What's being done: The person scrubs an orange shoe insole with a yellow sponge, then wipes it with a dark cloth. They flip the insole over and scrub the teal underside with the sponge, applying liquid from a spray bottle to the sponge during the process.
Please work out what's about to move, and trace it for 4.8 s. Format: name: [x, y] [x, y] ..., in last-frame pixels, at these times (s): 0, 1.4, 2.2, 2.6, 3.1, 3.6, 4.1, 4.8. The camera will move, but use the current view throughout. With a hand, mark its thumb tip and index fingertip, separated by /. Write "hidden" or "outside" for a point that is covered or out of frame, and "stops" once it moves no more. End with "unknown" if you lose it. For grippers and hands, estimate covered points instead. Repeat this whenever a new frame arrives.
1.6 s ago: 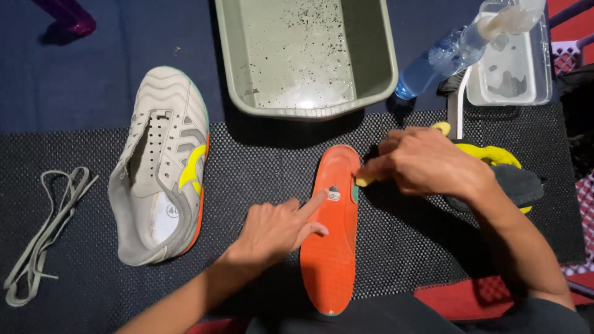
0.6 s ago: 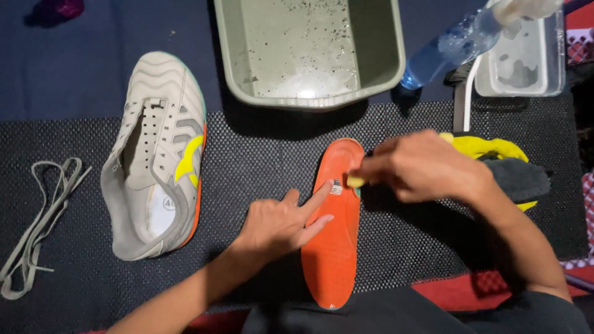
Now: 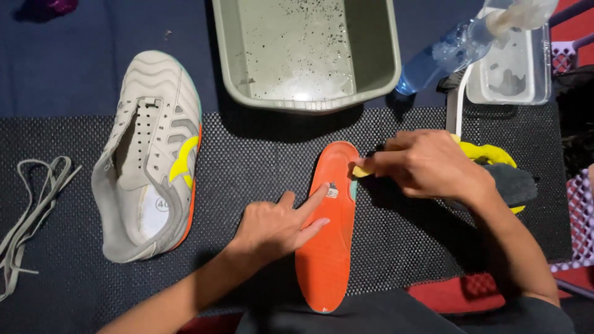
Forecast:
yellow scrubbing brush: [406, 155] [385, 166] [375, 164] [372, 153] [379, 141] [385, 149] [392, 169] [389, 156]
left hand: [323, 220]/[332, 184] [329, 222]/[316, 173] [329, 223]/[314, 173] [329, 224]/[309, 175] [328, 223]/[303, 181] [328, 223]/[311, 180] stops
right hand: [380, 173]/[376, 172] [374, 184]/[357, 182] [356, 178]/[349, 179] [360, 168]/[349, 163] [356, 149]/[345, 149] [368, 154]/[364, 154] [381, 179]/[372, 180] [380, 170]/[363, 166]

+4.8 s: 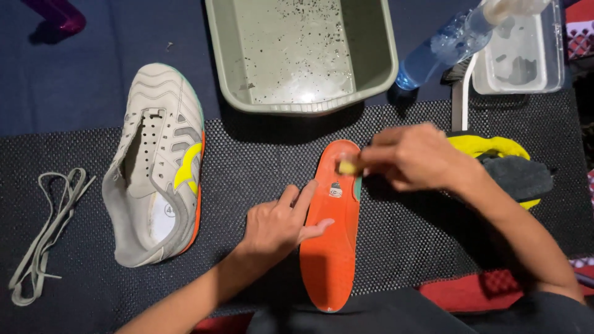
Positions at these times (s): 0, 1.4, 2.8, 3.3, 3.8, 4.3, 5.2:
orange and teal shoe insole: [332, 225] [331, 225] [341, 224] [368, 201] [348, 195] [346, 193] [367, 183]
yellow scrubbing brush: [391, 155] [364, 160] [420, 182] stops
dark grey and yellow cloth: [502, 170] [502, 170] [511, 151] [557, 196] [384, 207] [366, 206] [346, 196]
left hand: [331, 222]/[313, 182] [333, 222]/[313, 182] [344, 182]/[365, 178] [316, 207]/[316, 187] [312, 232]/[298, 183] [307, 236]/[294, 183] [306, 234]/[292, 184]
right hand: [382, 169]/[365, 166] [350, 184]/[336, 194] [483, 163]/[497, 114] [571, 198]/[574, 180] [336, 223]/[319, 211] [329, 215]/[315, 205] [308, 203]/[299, 204]

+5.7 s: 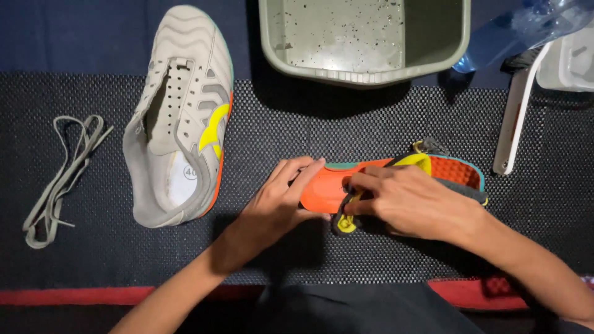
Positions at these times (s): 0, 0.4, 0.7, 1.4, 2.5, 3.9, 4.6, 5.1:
orange and teal shoe insole: [385, 173] [384, 173] [405, 173] [382, 177] [387, 186] [426, 210] stops
dark grey and yellow cloth: [407, 186] [402, 186] [384, 189] [392, 183] [428, 197] [413, 167] [411, 175] [426, 216]
left hand: [331, 212]/[324, 163] [333, 214]/[324, 165] [331, 210]/[320, 164] [326, 219]/[321, 168] [331, 224]/[322, 163] [328, 105]/[367, 81] [370, 170]/[377, 129] [273, 247]/[268, 258]
right hand: [362, 210]/[358, 211] [360, 215]/[349, 209] [320, 211]/[313, 205] [353, 208]/[346, 209] [461, 206]/[401, 209] [464, 179]/[479, 163] [489, 169]/[504, 168] [592, 230]/[580, 232]

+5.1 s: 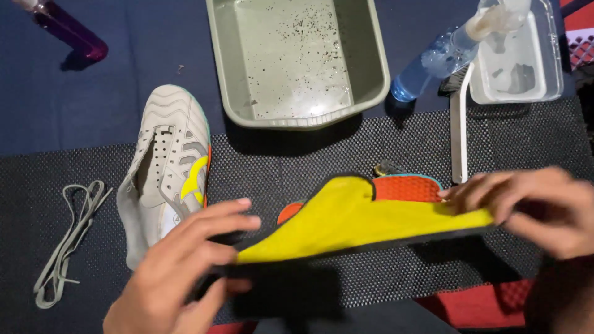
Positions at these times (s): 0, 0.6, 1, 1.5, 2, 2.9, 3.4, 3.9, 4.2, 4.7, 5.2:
orange and teal shoe insole: [381, 191] [381, 191] [381, 191] [381, 191] [354, 212] [358, 202] [351, 207] [354, 194] [351, 194] [344, 195] [342, 193]
dark grey and yellow cloth: [357, 225] [343, 193] [344, 235] [388, 221] [412, 208] [378, 213] [393, 210] [351, 216] [347, 221] [338, 220] [326, 217]
left hand: [231, 266]/[225, 274] [219, 212]/[194, 204] [252, 304]/[258, 274] [376, 292]/[385, 260] [316, 252]/[305, 186] [313, 248]/[313, 193] [312, 246]/[309, 192] [313, 245]/[299, 186] [314, 228]/[297, 187] [307, 233]/[292, 188] [308, 254]/[291, 189]
right hand: [501, 220]/[496, 223] [443, 194]/[436, 161] [466, 240]/[456, 222] [413, 308]/[421, 250] [426, 246]/[409, 191] [358, 241]/[333, 202] [387, 237]/[365, 200] [324, 240]/[302, 221] [325, 252]/[298, 234] [310, 243]/[300, 233] [287, 245]/[283, 237]

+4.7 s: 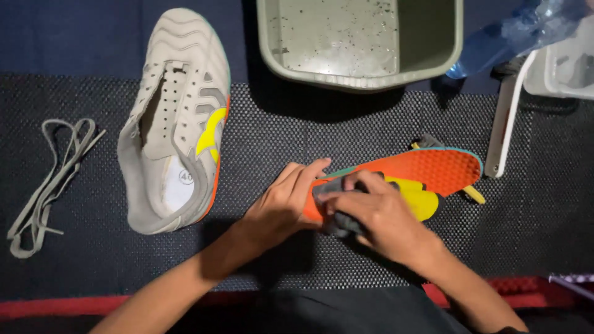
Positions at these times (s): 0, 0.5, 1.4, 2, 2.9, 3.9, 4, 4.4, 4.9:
orange and teal shoe insole: [392, 176] [392, 174] [391, 176] [383, 182] [363, 198] [355, 214] [348, 221] [354, 210] [352, 213]
dark grey and yellow cloth: [373, 202] [366, 198] [426, 199] [419, 193] [411, 186] [402, 161] [387, 186] [408, 153] [393, 167]
left hand: [341, 213]/[330, 161] [340, 237]/[330, 162] [350, 226]/[346, 189] [337, 241]/[338, 213] [329, 244]/[349, 213] [342, 232]/[335, 203] [342, 232]/[325, 211] [336, 230]/[311, 230] [337, 231]/[317, 227]
right hand: [338, 223]/[329, 211] [317, 224]/[312, 215] [409, 213]/[405, 201] [404, 200]/[392, 198] [399, 197]/[387, 197] [367, 176]/[358, 162] [358, 225]/[356, 220] [365, 187]/[365, 178] [365, 187]/[358, 193]

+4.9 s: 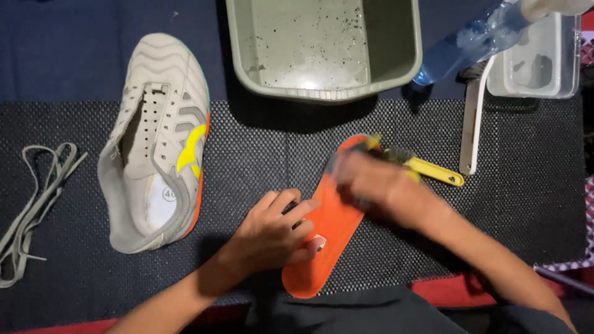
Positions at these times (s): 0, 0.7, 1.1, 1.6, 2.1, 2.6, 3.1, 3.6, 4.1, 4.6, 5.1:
orange and teal shoe insole: [333, 216] [338, 214] [338, 214] [343, 214] [347, 201] [329, 173] [344, 174] [354, 194] [355, 195] [350, 222] [348, 221]
yellow scrubbing brush: [423, 167] [423, 167] [423, 167] [423, 167] [423, 167] [461, 146] [512, 128] [591, 69] outside [427, 143] [383, 144]
dark grey and yellow cloth: [367, 170] [418, 138] [526, 188] [394, 142] [491, 193] [493, 211] stops
left hand: [319, 235]/[299, 232] [323, 234]/[298, 234] [323, 236]/[321, 218] [340, 249]/[338, 219] [329, 268]/[332, 256] [291, 209]/[289, 196] [332, 258]/[321, 191] [342, 280]/[328, 214] [346, 246]/[348, 186] [349, 270]/[352, 218] [349, 267]/[350, 218]
right hand: [342, 190]/[336, 196] [402, 161]/[403, 142] [574, 225]/[521, 208] [380, 156]/[377, 149] [493, 203]/[487, 149] [446, 152]/[464, 146] [495, 129]/[491, 119] [560, 90]/[574, 62] outside/[591, 54] [449, 152]/[414, 126] [398, 151]/[381, 146]

